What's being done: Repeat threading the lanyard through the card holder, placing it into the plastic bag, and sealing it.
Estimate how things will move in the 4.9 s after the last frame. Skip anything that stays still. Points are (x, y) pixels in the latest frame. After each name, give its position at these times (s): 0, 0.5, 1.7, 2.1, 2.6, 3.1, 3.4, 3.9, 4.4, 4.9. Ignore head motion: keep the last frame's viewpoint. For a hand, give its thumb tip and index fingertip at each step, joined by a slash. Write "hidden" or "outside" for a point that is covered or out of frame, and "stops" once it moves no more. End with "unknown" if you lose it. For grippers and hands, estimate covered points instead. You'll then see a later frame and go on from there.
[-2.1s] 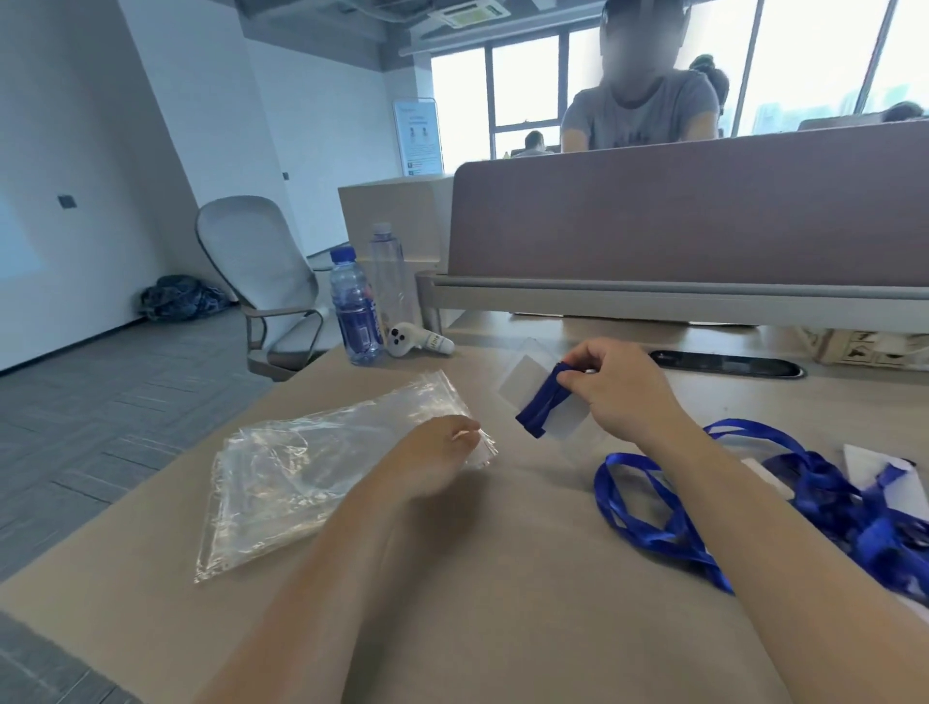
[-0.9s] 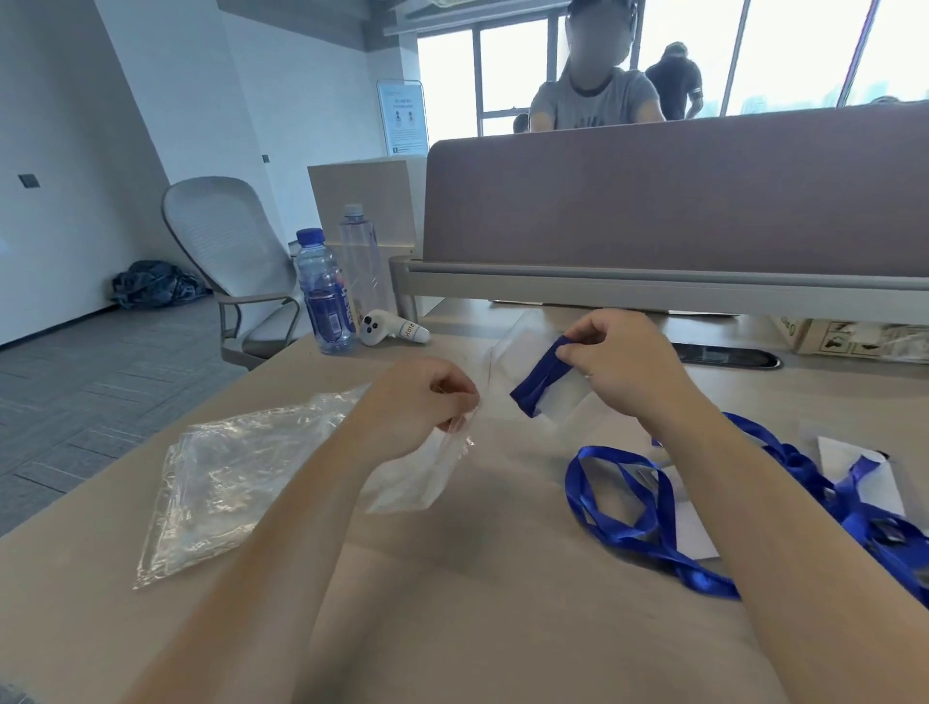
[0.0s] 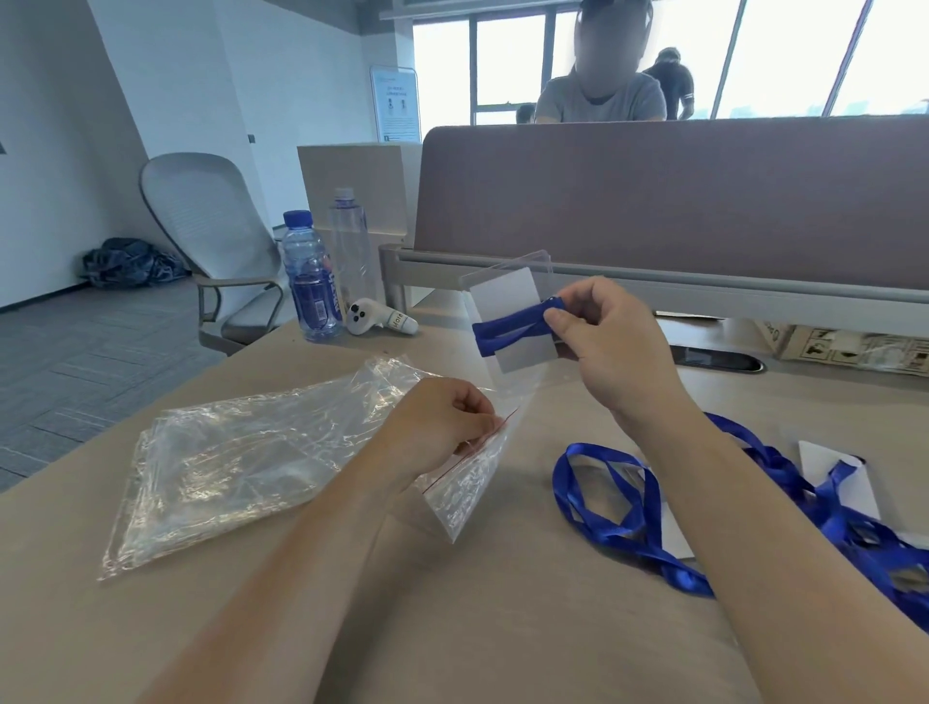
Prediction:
card holder wrapped in blue lanyard: (515, 321) (515, 343) (498, 406) (499, 409) (482, 414) (469, 454) (472, 465) (498, 463) (472, 398) (519, 404)
clear zip bag: (457, 472) (465, 433) (456, 452) (454, 447) (447, 420) (467, 434) (470, 446) (481, 438) (485, 392) (527, 383)
left hand: (497, 422)/(490, 426) (461, 387)/(456, 392) (451, 377)/(458, 381) (464, 370)/(468, 380) (464, 370)/(473, 386) (447, 371)/(458, 385) (467, 376)/(474, 393) (504, 495)/(461, 479) (414, 352)/(449, 355) (485, 375)/(483, 372)
right hand: (552, 306)/(553, 296) (544, 322)/(546, 314) (511, 386)/(517, 380) (514, 390)/(521, 389) (487, 400)/(491, 399) (505, 371)/(506, 328) (517, 374)/(499, 369) (532, 366)/(516, 370) (583, 341)/(570, 360) (605, 377)/(606, 362)

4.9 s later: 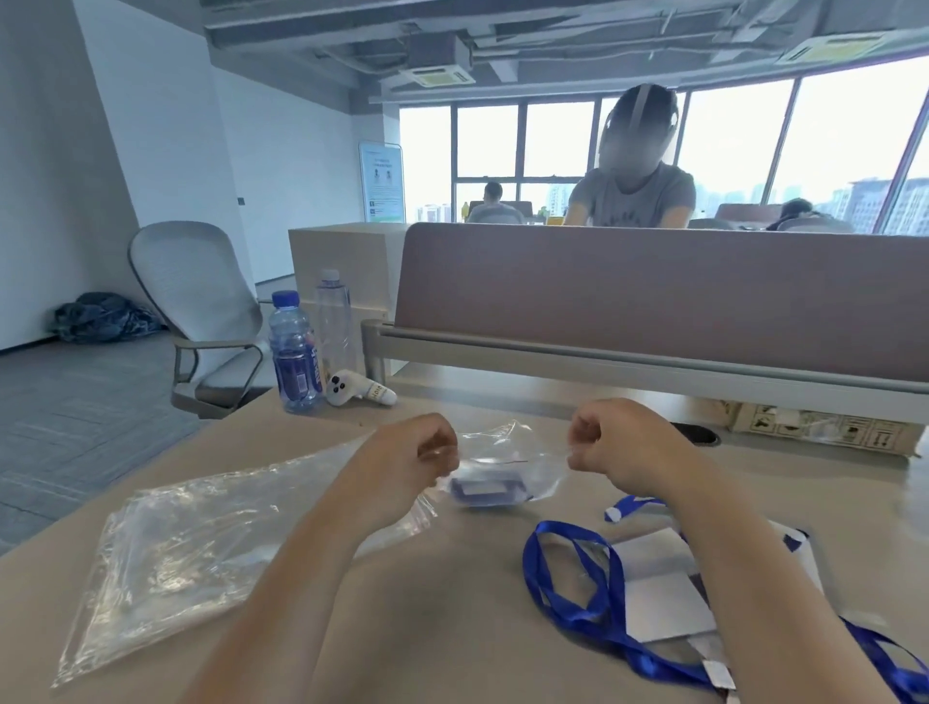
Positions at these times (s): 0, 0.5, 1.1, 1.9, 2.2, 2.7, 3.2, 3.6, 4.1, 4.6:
card holder wrapped in blue lanyard: (489, 486) (479, 492) (482, 490) (480, 488) (476, 494) (478, 495) (475, 496) (496, 532) (490, 545) (485, 528)
clear zip bag: (496, 467) (472, 479) (469, 480) (472, 478) (468, 482) (475, 481) (492, 483) (511, 519) (515, 522) (494, 494)
left hand: (458, 457)/(456, 455) (454, 455)/(454, 461) (454, 449)/(455, 454) (440, 443)/(443, 449) (466, 463)/(463, 458) (457, 454)/(454, 444) (455, 450)/(458, 460) (492, 457)/(493, 465) (451, 457)/(456, 465) (413, 432)/(415, 433)
right hand: (568, 459)/(568, 446) (492, 457)/(494, 459) (486, 450)/(483, 457) (495, 451)/(492, 456) (479, 458)/(476, 463) (499, 458)/(498, 460) (520, 459)/(517, 461) (535, 462)/(530, 467) (569, 449)/(562, 455) (586, 423)/(578, 426)

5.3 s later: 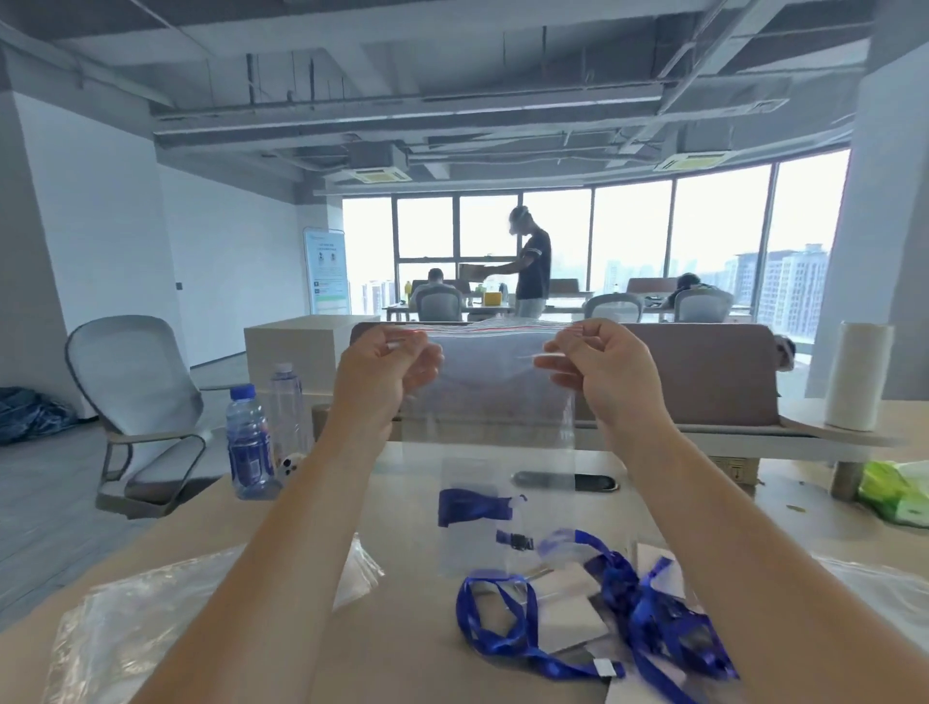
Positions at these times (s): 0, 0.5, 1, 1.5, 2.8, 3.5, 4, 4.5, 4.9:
card holder wrapped in blue lanyard: (476, 523) (721, 612) outside outside outside stops
clear zip bag: (489, 446) (735, 507) outside outside (895, 645) stops
clear card holder with white card: (566, 621) (566, 621) (566, 621) (566, 621) (566, 621) (566, 621) (562, 620) (544, 539) (518, 536)
left hand: (423, 337)/(421, 338) (638, 377)/(640, 382) outside/(927, 421) (845, 488)/(846, 487) (567, 494)/(578, 504) (508, 535)/(516, 545) (511, 546)/(521, 557) (522, 527)/(500, 503) (494, 516)/(494, 534)
right hand: (562, 334)/(560, 335) (845, 391)/(843, 388) outside outside (650, 513)/(646, 514) (558, 627)/(543, 575) (560, 624)/(561, 578) (557, 510)/(551, 507) (563, 539)/(576, 516)

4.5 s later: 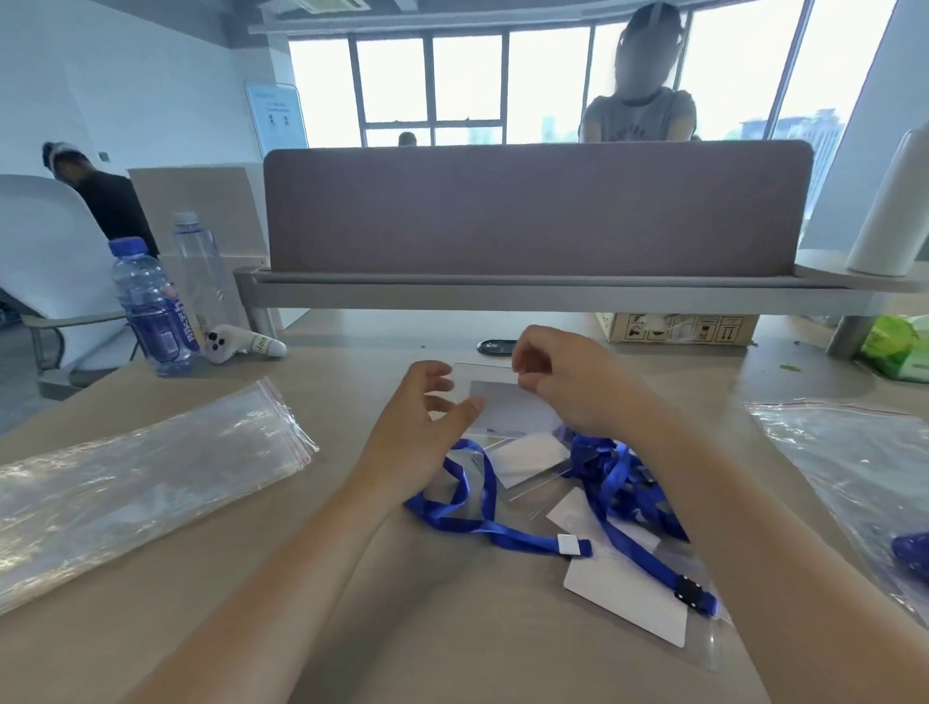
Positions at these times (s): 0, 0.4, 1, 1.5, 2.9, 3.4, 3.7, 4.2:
clear card holder with white card: (505, 405) (471, 402) (456, 389) (436, 378) (462, 416) (427, 381) (402, 303) (431, 236)
blue lanyard: (467, 501) (467, 501) (459, 504) (437, 461) (433, 459) (413, 453) (398, 421) (406, 392)
left hand: (477, 392)/(453, 365) (441, 380)/(443, 401) (426, 373)/(437, 375) (405, 357)/(426, 351) (429, 374)/(455, 389) (401, 342)/(410, 365) (373, 272)/(385, 298) (402, 182)/(407, 200)
right hand: (522, 371)/(515, 368) (527, 404)/(546, 377) (542, 546)/(537, 532) (474, 379)/(460, 387) (462, 360)/(456, 363) (444, 316)/(483, 287) (382, 335)/(417, 374) (376, 373)/(369, 375)

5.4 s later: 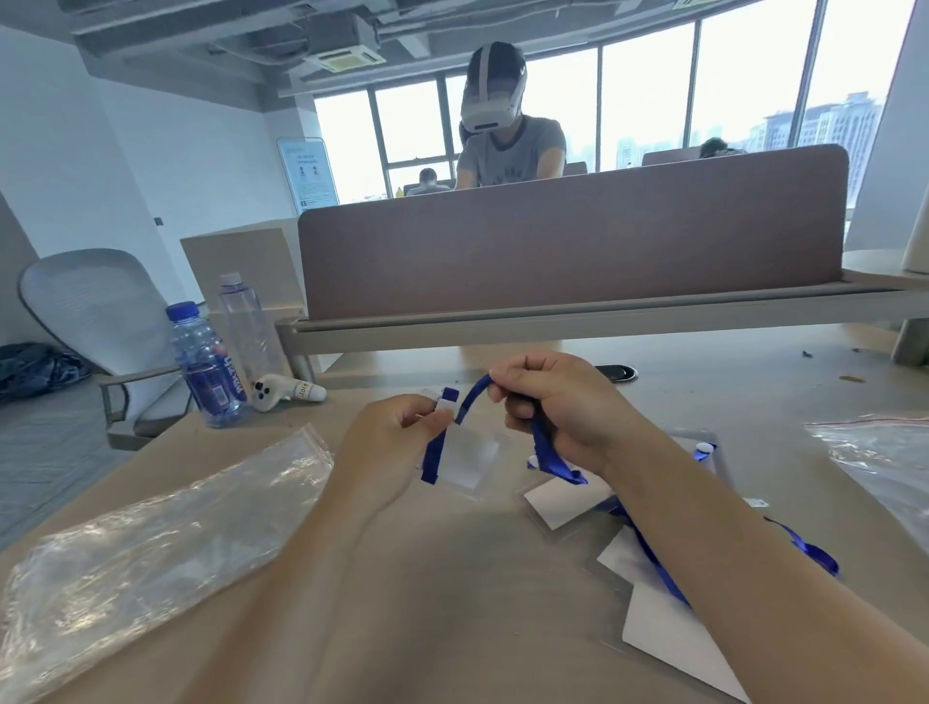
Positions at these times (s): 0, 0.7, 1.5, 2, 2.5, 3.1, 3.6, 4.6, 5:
clear card holder with white card: (460, 456) (386, 398) (464, 494) (463, 502) (464, 501) (405, 490) (401, 484) (428, 467) (419, 413)
blue lanyard: (486, 406) (406, 448) (450, 474) (434, 480) (436, 478) (383, 459) (379, 457) (404, 440) (412, 387)
clear zip bag: hidden hidden hidden (159, 565) (159, 565) (159, 565) (219, 544) (288, 534) (324, 520)
left hand: (445, 403)/(449, 429) (343, 387)/(350, 383) (446, 442)/(458, 450) (450, 441)/(422, 461) (454, 434)/(424, 436) (297, 444)/(316, 466) (319, 487)/(329, 516) (353, 483)/(348, 505) (374, 478)/(372, 471)
right hand: (496, 373)/(484, 384) (420, 462)/(414, 470) (479, 431)/(470, 441) (459, 422)/(439, 408) (459, 429)/(454, 427) (402, 422)/(402, 420) (394, 421)/(397, 420) (424, 406)/(423, 407) (441, 359)/(439, 357)

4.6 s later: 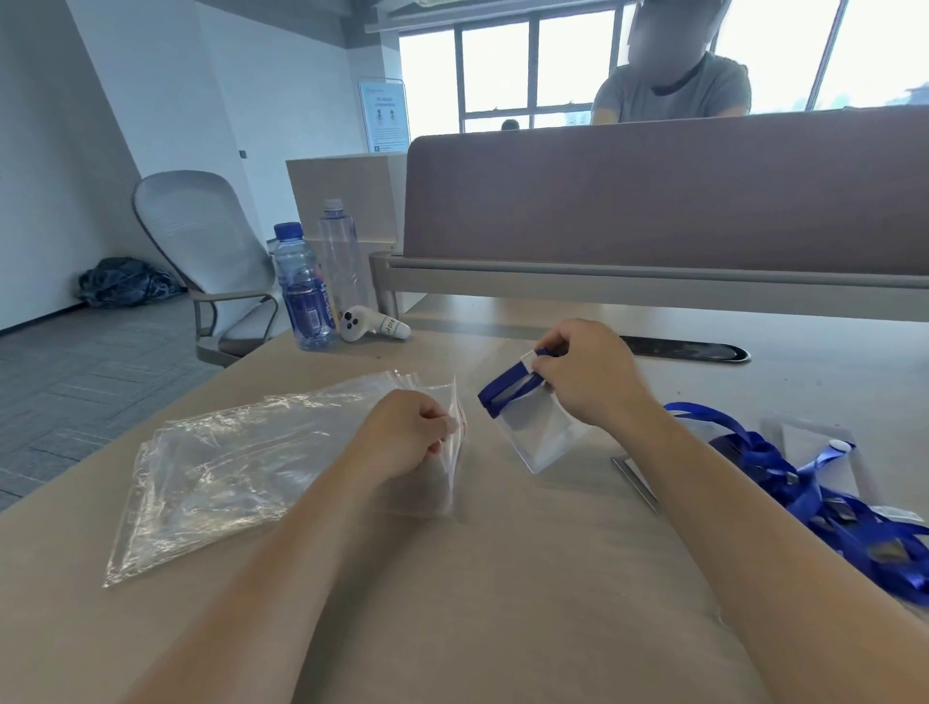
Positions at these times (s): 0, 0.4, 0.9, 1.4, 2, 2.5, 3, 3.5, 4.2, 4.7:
clear card holder with white card: (533, 415) (533, 358) (514, 358) (500, 395) (495, 408) (503, 419) (501, 415) (489, 410) (475, 422) (497, 437)
blue lanyard: (511, 385) (528, 330) (509, 336) (490, 366) (487, 380) (493, 385) (499, 384) (496, 390) (479, 423) (514, 433)
clear zip bag: (385, 457) (422, 450) (440, 456) (434, 425) (439, 426) (451, 431) (459, 429) (467, 436) (464, 429) (487, 437)
left hand: (450, 419)/(443, 440) (474, 418)/(473, 410) (481, 421)/(480, 417) (454, 395)/(455, 391) (437, 388)/(441, 387) (461, 384)/(465, 388) (471, 387)/(477, 393) (467, 385)/(473, 389) (448, 379)/(449, 381) (502, 393)/(488, 399)
right hand: (536, 352)/(534, 353) (565, 304)/(562, 302) (547, 311)/(544, 311) (522, 344)/(524, 348) (517, 361)/(519, 361) (517, 368)/(517, 367) (511, 359)/(513, 364) (488, 380)/(493, 383) (515, 353)/(500, 335) (531, 354)/(519, 362)

